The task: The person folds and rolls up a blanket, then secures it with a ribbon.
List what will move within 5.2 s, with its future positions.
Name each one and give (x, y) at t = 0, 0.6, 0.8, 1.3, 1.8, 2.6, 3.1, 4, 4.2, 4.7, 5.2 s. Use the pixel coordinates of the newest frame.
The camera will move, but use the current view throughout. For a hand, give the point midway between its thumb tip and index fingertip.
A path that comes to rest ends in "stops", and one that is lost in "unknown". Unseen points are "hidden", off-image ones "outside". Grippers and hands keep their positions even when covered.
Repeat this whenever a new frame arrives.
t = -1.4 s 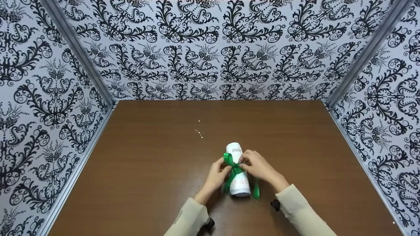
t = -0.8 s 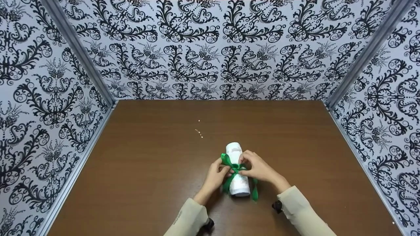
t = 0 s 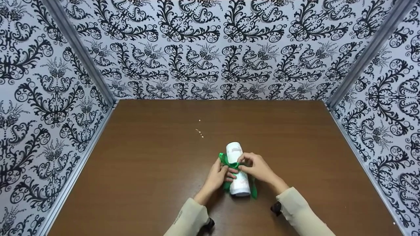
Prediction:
left hand: (230, 164) (230, 165) (231, 165) (231, 166) (231, 166) (231, 166) (230, 166) (231, 169) (230, 171) (226, 172) (229, 178)
right hand: (239, 168) (240, 162) (239, 166) (239, 171) (239, 169) (239, 169) (239, 168) (243, 161) (249, 159) (258, 163) (244, 160)

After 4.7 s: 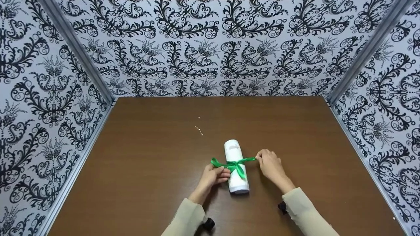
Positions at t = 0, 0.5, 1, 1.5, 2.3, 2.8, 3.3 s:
left hand: (226, 169) (229, 175) (230, 178) (226, 174) (218, 163) (214, 165) (209, 164)
right hand: (258, 160) (243, 157) (237, 164) (240, 161) (256, 161) (258, 164) (263, 163)

